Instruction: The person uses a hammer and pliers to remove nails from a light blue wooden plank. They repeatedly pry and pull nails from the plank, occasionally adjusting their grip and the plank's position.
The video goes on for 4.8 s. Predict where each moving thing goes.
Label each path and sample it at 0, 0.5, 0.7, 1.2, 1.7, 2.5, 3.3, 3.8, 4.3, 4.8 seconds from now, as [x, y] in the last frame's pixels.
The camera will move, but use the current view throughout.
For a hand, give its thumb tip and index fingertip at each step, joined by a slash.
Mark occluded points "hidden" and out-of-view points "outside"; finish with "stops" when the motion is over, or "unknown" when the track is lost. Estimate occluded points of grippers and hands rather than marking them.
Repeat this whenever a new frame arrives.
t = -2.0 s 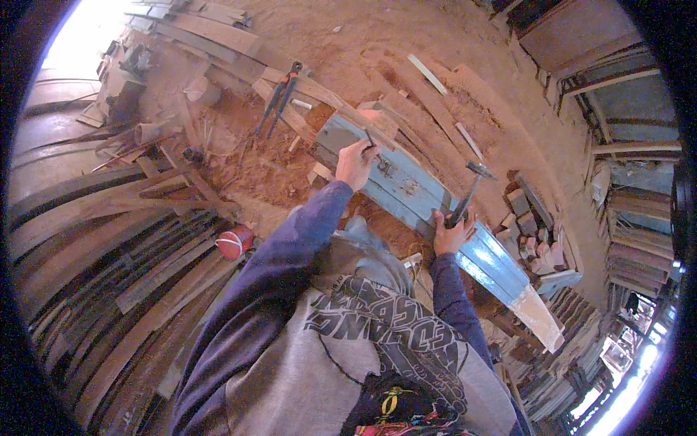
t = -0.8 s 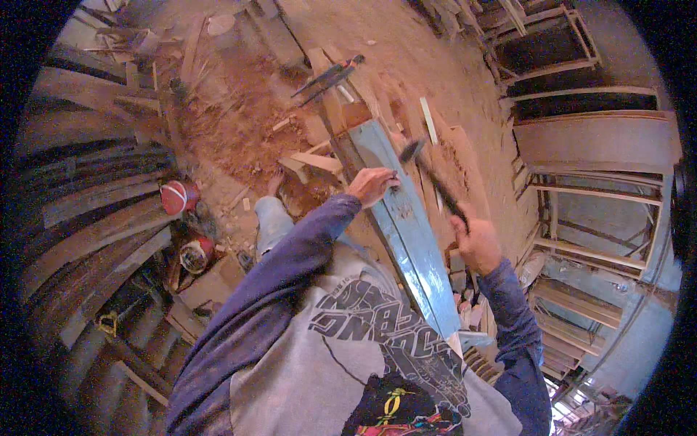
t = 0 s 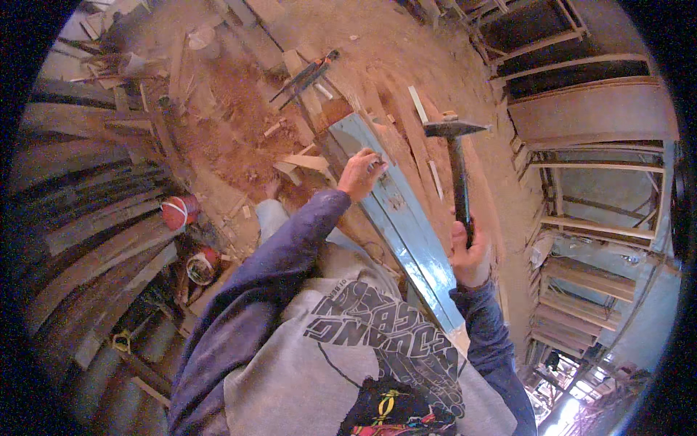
hammer with dark handle: [458, 177] [458, 227] [453, 243] [438, 270] [439, 271] [442, 292] [455, 299] [421, 270] [444, 283] [409, 267]
thin metal nail punch: [380, 163] [407, 213] [400, 221] hidden hidden hidden hidden hidden hidden hidden
left hand: [385, 167]/[384, 163] [417, 222]/[414, 222] [407, 232]/[404, 231] [407, 223]/[408, 224] [407, 219]/[404, 218] [404, 226]/[401, 223] [400, 229]/[396, 227] [401, 222]/[400, 221] [394, 223]/[402, 221] [391, 223]/[399, 220]
right hand: [453, 224]/[455, 218] [425, 246]/[431, 249] [425, 260]/[432, 263] [422, 275]/[426, 275] [412, 285]/[423, 287] [413, 300]/[415, 295] [422, 306]/[423, 305] [404, 290]/[408, 289] [420, 294]/[419, 292] [393, 285]/[397, 287]

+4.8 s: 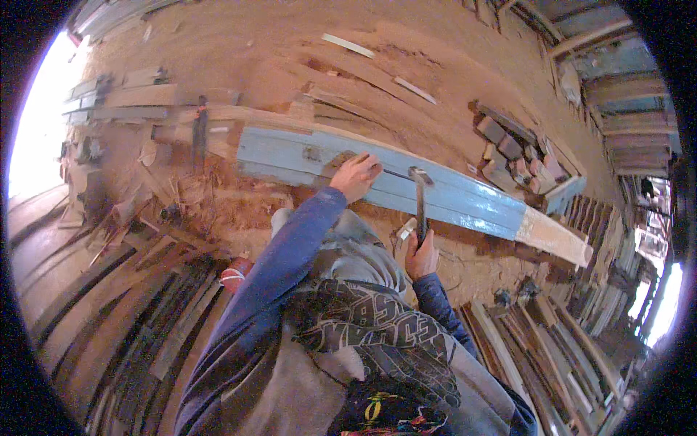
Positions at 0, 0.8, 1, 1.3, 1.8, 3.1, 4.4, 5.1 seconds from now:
hammer with dark handle: [420, 205] [426, 176] [426, 174] [416, 164] [329, 132] [329, 62] [429, 154] [435, 179]
light blue wooden plank: [408, 185] [408, 185] [408, 185] [408, 185] [408, 185] [408, 185] [397, 178] [391, 203]
thin metal nail punch: hidden [278, 133] [292, 131] [305, 129] [318, 135] [319, 133] [282, 121] [253, 143]
left hand: [372, 178]/[377, 169] [279, 134]/[274, 130] [301, 135]/[299, 131] [313, 141]/[312, 142] [325, 148]/[321, 146] [328, 149]/[322, 149] [286, 115]/[283, 122] [253, 134]/[251, 137]
right hand: [413, 233]/[422, 231] [422, 209]/[423, 212] [421, 208]/[424, 211] [415, 203]/[420, 200] [365, 174]/[372, 138] [379, 144]/[377, 116] [403, 185]/[435, 165] [406, 209]/[429, 204]

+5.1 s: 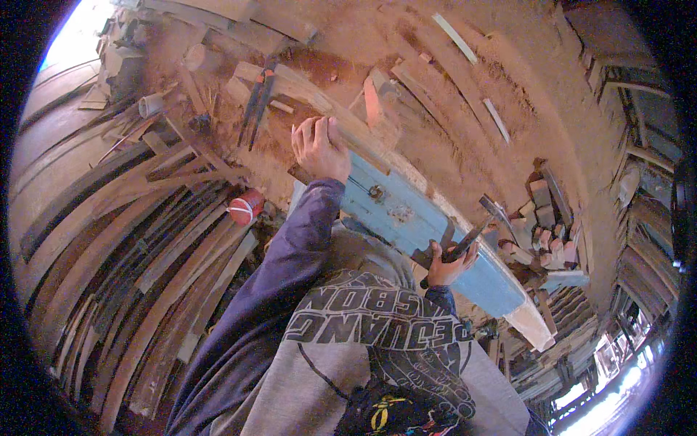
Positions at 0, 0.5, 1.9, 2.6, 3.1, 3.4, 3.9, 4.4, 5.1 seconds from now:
hammer with dark handle: [472, 233] [473, 223] [467, 236] [459, 254] stops
long black and orange pliers: [258, 101] [258, 101] [258, 101] [259, 82] [369, 215] [418, 243] [438, 219] [426, 194] [439, 202]
light blue wooden plank: [425, 232] [429, 220] [442, 213] stops
thin metal nail punch: [328, 129] [325, 111] hidden hidden hidden hidden hidden hidden hidden
left hand: [333, 120]/[328, 120] [332, 106]/[323, 101] [314, 91]/[307, 85] [280, 90]/[260, 77] [377, 215]/[386, 225] [415, 238]/[416, 257] [439, 217]/[449, 240] [422, 216]/[428, 232] [356, 106]/[333, 82]
right hand: [435, 242]/[455, 247] [435, 232]/[472, 228] [469, 261]/[481, 252] [403, 249]/[424, 240] [358, 256]/[372, 245] [407, 278]/[408, 265] [444, 243]/[444, 231] [444, 222]/[449, 206] [440, 229]/[471, 239]

